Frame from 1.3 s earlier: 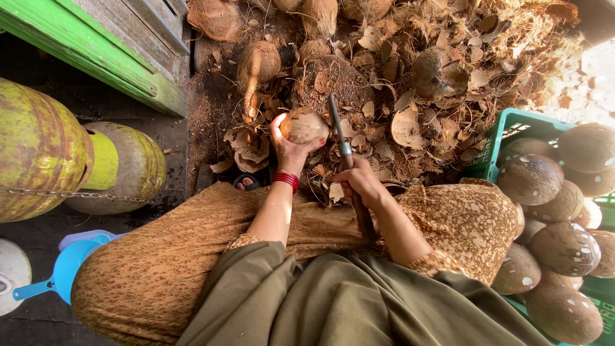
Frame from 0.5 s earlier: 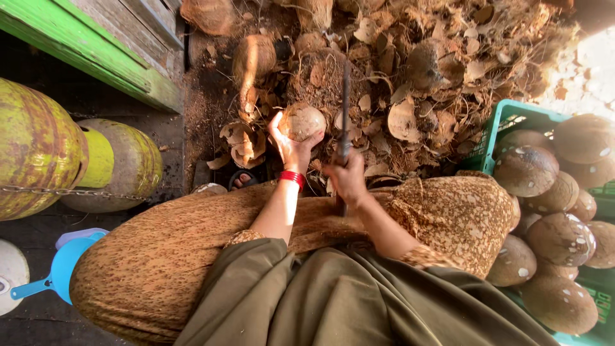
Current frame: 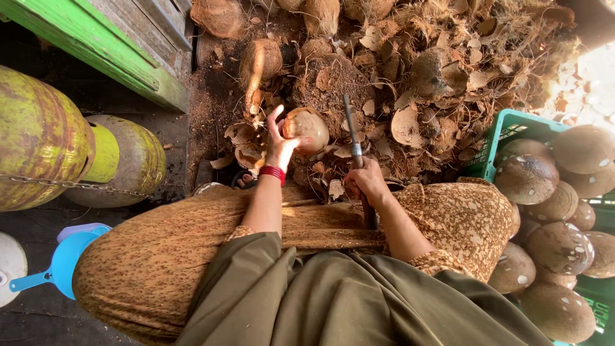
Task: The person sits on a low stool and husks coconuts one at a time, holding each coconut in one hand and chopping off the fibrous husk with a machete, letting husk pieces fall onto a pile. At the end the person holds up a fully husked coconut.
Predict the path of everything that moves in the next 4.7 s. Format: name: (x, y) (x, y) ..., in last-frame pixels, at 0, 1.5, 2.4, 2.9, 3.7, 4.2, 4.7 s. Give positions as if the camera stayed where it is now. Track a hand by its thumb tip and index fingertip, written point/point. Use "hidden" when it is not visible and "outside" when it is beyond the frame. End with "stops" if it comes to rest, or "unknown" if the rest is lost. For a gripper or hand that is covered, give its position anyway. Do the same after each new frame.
machete with wooden handle: (357, 156) (345, 155) (385, 136) (357, 152) (357, 160) (347, 165) (349, 164)
smooth round coconut: (306, 131) (317, 125) (320, 123) (311, 123) stops
left hand: (312, 139)/(280, 106) (329, 139)/(319, 102) (329, 146)/(318, 103) (329, 135)/(296, 104) (335, 148)/(306, 107) (318, 156)/(304, 115) (328, 143)/(296, 105)
right hand: (346, 176)/(351, 172) (334, 176)/(340, 171) (356, 158)/(363, 163) (344, 174)/(349, 171) (343, 179)/(350, 179) (333, 185)/(339, 179) (341, 186)/(348, 180)

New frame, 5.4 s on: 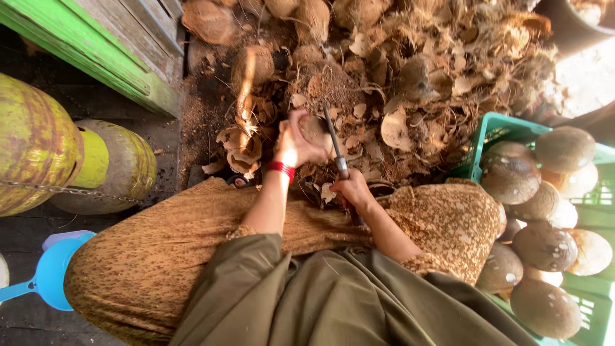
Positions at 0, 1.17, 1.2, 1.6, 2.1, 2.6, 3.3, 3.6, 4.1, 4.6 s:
machete with wooden handle: (341, 163) (373, 133) (369, 137) (375, 154) (358, 152) (372, 154) (383, 153) (364, 146) (337, 161) (365, 127)
smooth round coconut: (312, 135) (285, 117) (282, 117) (254, 112) (280, 109) (348, 113) (525, 245) stops
left hand: (326, 156)/(302, 115) (251, 112)/(290, 105) (250, 111)/(290, 105) (221, 118)/(243, 101) (258, 98)/(272, 100) (358, 116)/(329, 94) (486, 172)/(466, 133) (283, 127)/(269, 117) (271, 130)/(259, 125) (279, 148)/(266, 143)
right hand: (331, 185)/(338, 185) (368, 156)/(373, 151) (368, 156)/(373, 151) (357, 168)/(362, 167) (353, 171)/(355, 166) (353, 170)/(361, 163) (357, 173)/(362, 165) (348, 165)/(356, 161) (337, 173)/(338, 170) (368, 141)/(374, 141)

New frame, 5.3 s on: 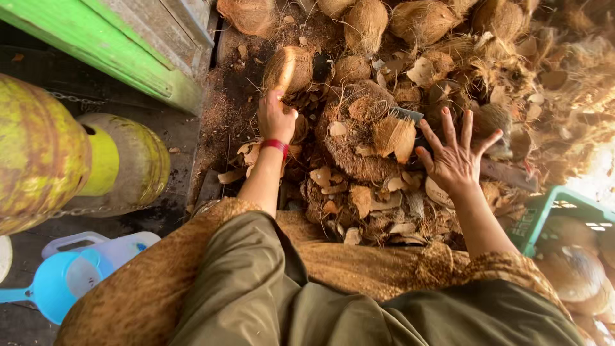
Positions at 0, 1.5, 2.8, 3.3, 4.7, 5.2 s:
machete with wooden handle: (471, 159) (471, 159) (270, 86) (216, 73) (249, 62) (225, 82)
fibrous brown coconut: (288, 70) (280, 136) (266, 161) stops
left hand: (294, 109)/(280, 90) (290, 133)/(254, 124) (286, 182)/(262, 145) (288, 184)/(265, 147) (288, 182)/(262, 144) (289, 180)/(262, 142)
right hand: (416, 150)/(422, 121) (443, 143)/(455, 133) (332, 132)/(336, 120) (268, 107)/(271, 96) (301, 99)/(300, 88) (282, 107)/(280, 100)

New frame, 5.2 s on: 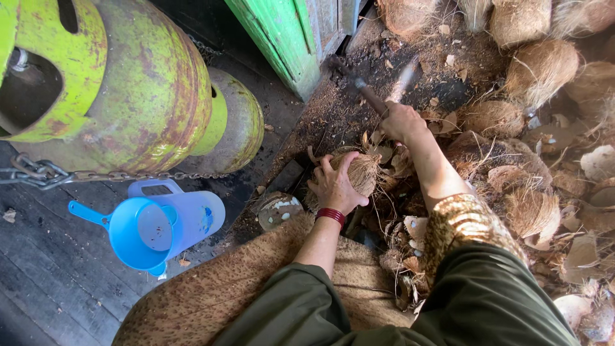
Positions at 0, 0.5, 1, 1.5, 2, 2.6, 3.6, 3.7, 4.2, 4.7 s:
machete with wooden handle: (363, 88) (370, 94) (367, 99) (385, 105) (401, 102) (372, 96) (372, 82) (371, 83) (368, 75) (396, 103)
right hand: (389, 121)/(388, 112) (388, 133)/(393, 124) (385, 133)/(393, 127) (410, 136)/(411, 135) (414, 134)/(424, 128) (380, 133)/(393, 127) (373, 120)/(372, 122) (374, 120)/(373, 122) (369, 118)/(372, 111) (399, 168)/(404, 157)

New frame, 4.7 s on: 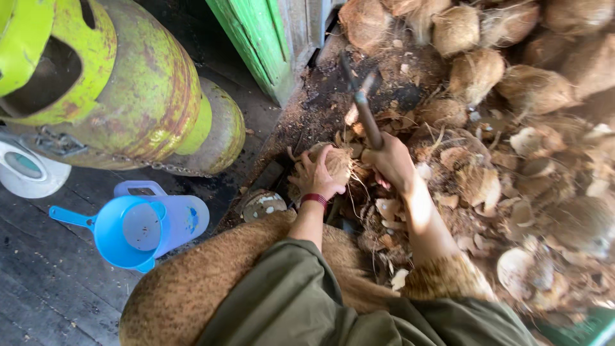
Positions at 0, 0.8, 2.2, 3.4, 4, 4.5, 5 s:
machete with wooden handle: (362, 104) (514, 198) (567, 290) (475, 247) (456, 237) (430, 237) (440, 252)
fibrous brown coconut: (330, 165) (380, 164) (417, 176) (414, 171) (407, 165) (394, 168) (399, 185)
left hand: (341, 191)/(330, 148) (393, 179)/(363, 132) (416, 205)/(423, 138) (414, 205)/(414, 142) (396, 202)/(430, 157) (406, 188)/(371, 141) (400, 210)/(391, 157)
right hand: (369, 161)/(373, 151) (480, 234)/(486, 226) (477, 290)/(483, 295) (432, 261)/(441, 258) (422, 255)/(426, 257) (406, 263)/(410, 263) (413, 268)/(414, 270)

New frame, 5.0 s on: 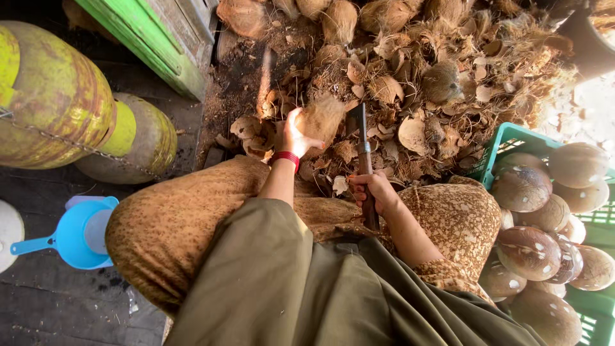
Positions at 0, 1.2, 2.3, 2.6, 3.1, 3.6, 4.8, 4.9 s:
machete with wooden handle: (365, 154) (361, 155) (492, 67) (359, 159) (551, 114) (357, 147) (426, 76) (520, 52)
fibrous brown coconut: (318, 122) (328, 128) (335, 126) (331, 127) (328, 122) (319, 129) (329, 120) (329, 119)
left hand: (328, 142)/(302, 104) (335, 150)/(332, 108) (341, 141)/(316, 99) (344, 144)/(321, 103) (335, 106)/(307, 98) (325, 120)/(299, 101) (332, 138)/(303, 97) (334, 139)/(305, 93)
right hand: (352, 177)/(354, 179) (349, 189)/(350, 185) (420, 119)/(437, 107) (348, 192)/(349, 189) (431, 129)/(439, 124) (350, 175)/(354, 171) (391, 135)/(396, 134) (434, 104)/(443, 105)

